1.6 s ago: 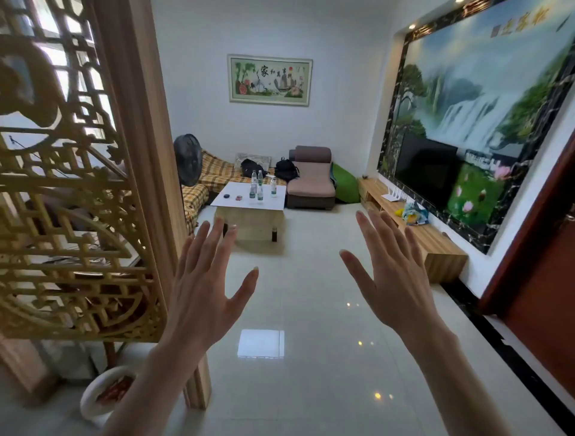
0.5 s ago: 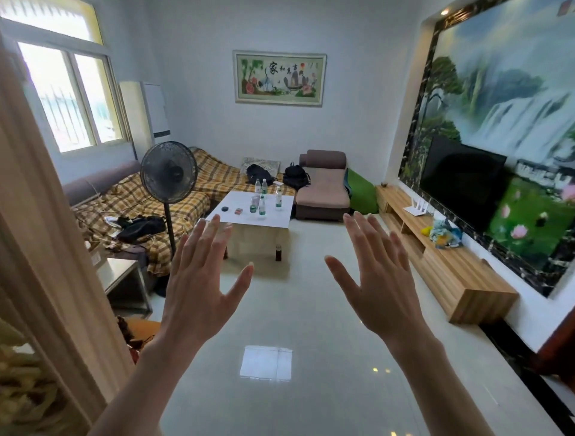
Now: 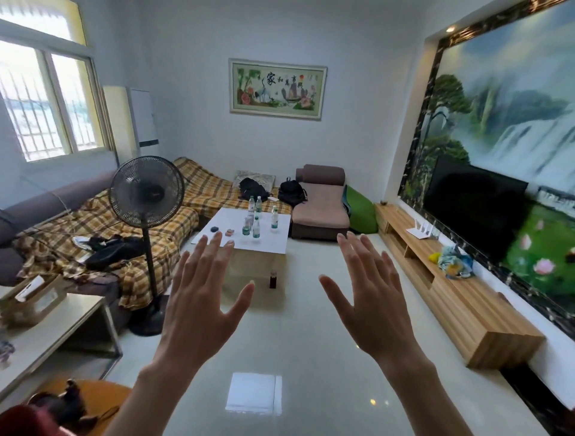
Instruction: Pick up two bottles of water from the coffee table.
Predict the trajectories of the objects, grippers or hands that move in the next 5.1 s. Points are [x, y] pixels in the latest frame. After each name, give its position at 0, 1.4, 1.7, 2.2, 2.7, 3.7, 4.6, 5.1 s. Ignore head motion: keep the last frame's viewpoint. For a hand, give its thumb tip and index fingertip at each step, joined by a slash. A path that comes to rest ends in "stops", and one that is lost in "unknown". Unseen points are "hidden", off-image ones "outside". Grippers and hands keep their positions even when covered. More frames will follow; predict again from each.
left hand: [251, 282]/[228, 241] [266, 182]/[256, 170] [258, 177]/[249, 166] [246, 167]/[240, 158] [247, 165]/[242, 159] [247, 172]/[243, 167] [248, 198]/[247, 198] [248, 216]/[248, 217]
right hand: [324, 276]/[342, 236] [289, 175]/[295, 164] [277, 170]/[283, 161] [261, 160]/[267, 153] [260, 159]/[265, 154] [260, 164]/[264, 160] [253, 194]/[256, 193] [254, 216]/[253, 214]

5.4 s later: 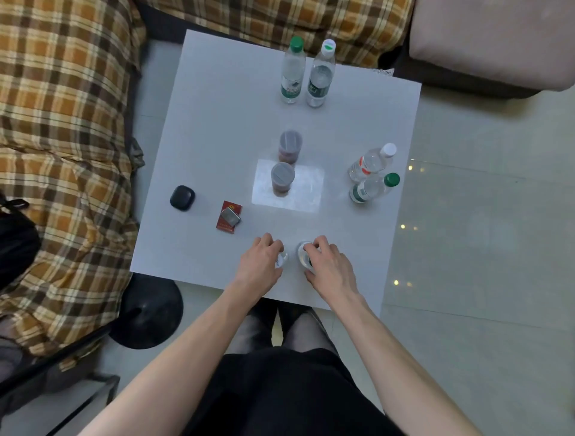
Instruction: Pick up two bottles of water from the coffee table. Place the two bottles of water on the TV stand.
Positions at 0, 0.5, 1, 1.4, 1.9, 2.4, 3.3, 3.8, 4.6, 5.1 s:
water bottle with white-and-green cap and dark green label: [280, 258] [289, 241] [322, 255] [427, 307] outside outside outside outside outside outside
water bottle with green cap and green-white label: [305, 256] [312, 260] [371, 293] [499, 362] outside outside hidden outside outside outside
left hand: [278, 266]/[278, 250] [282, 250]/[285, 236] [327, 271]/[330, 256] [462, 348]/[473, 332] outside unknown
right hand: [312, 270]/[310, 251] [329, 273]/[326, 268] [390, 317]/[398, 307] [568, 413]/outside outside unknown

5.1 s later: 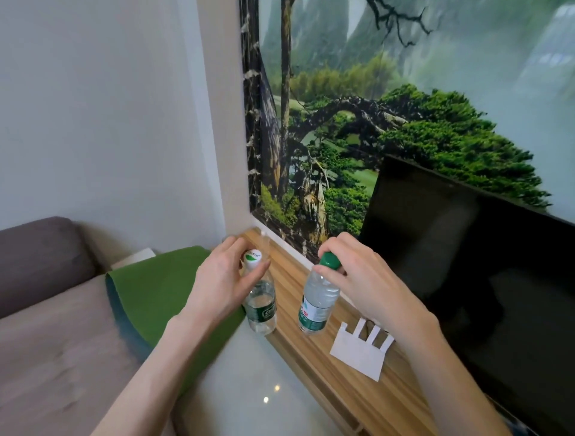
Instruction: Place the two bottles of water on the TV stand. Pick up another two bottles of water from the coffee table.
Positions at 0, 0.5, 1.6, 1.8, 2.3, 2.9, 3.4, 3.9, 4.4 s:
water bottle with white-and-green cap and dark green label: [260, 297] [261, 233] [278, 204] [278, 209] [283, 238] [286, 249] stops
water bottle with green cap and green-white label: [320, 296] [303, 231] [292, 206] [291, 215] [292, 247] [290, 256] stops
left hand: [268, 260]/[254, 257] [271, 214]/[265, 210] [278, 208]/[281, 204] [277, 216]/[281, 213] [281, 244]/[285, 240] [285, 253]/[288, 250] [286, 255]/[288, 251] [284, 254]/[288, 245] [278, 206]/[280, 200]
right hand: [314, 266]/[320, 261] [301, 215]/[308, 212] [293, 208]/[298, 207] [293, 218]/[297, 218] [292, 251]/[296, 249] [290, 259]/[293, 257] [289, 259]/[294, 255] [289, 251]/[301, 248] [286, 205]/[299, 202]

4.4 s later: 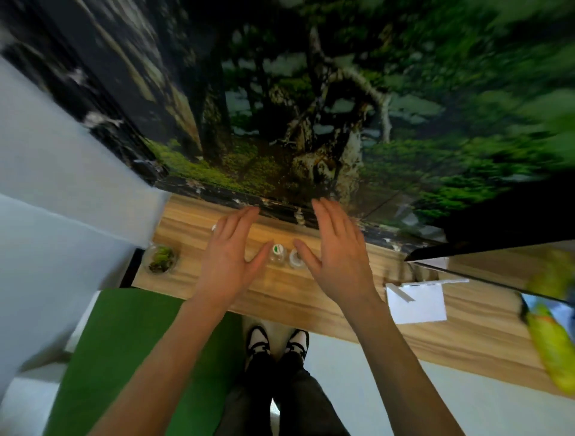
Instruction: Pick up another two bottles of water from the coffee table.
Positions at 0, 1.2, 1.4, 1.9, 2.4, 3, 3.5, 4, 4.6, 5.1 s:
left hand: [271, 242]/[256, 212] outside unknown

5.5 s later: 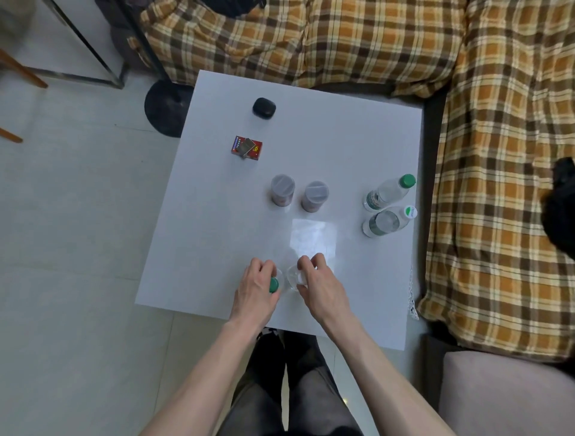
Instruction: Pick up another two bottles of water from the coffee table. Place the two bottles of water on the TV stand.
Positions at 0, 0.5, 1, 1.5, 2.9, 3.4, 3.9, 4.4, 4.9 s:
water bottle with green cap and green label: [274, 283] [280, 277] [373, 325] outside hidden hidden hidden hidden outside
water bottle with white cap and red label: [296, 277] [323, 277] [411, 362] outside hidden hidden hidden hidden outside
left hand: [276, 290]/[273, 279] [285, 288]/[285, 279] [402, 366]/[419, 352] outside unknown
right hand: [305, 284]/[305, 272] [342, 295]/[343, 283] [461, 414]/[483, 408] outside unknown

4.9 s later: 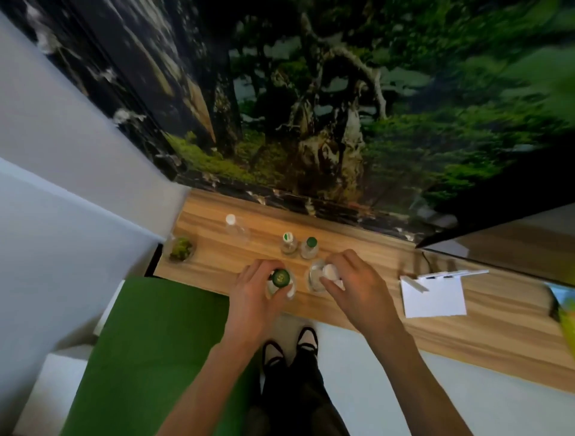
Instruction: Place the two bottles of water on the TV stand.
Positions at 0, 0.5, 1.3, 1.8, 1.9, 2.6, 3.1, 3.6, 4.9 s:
water bottle with green cap and green label: [280, 282] [283, 265] [287, 263] [285, 262] [285, 263] [283, 269] [283, 269] [283, 269] hidden
water bottle with white cap and red label: [322, 275] [307, 264] [303, 267] [302, 266] [302, 266] [303, 270] [303, 270] [303, 270] hidden
left hand: [288, 294]/[285, 275] [287, 273]/[284, 261] [289, 270]/[288, 259] [287, 267]/[286, 258] [287, 268]/[286, 259] [284, 271]/[281, 250] [252, 272]/[237, 230] [81, 353]/[12, 308] unknown
right hand: [322, 282]/[325, 269] [306, 270]/[311, 258] [301, 272]/[305, 263] [299, 270]/[305, 262] [299, 269]/[305, 261] [300, 263]/[309, 246] [284, 262]/[308, 211] [123, 291]/[128, 190] unknown

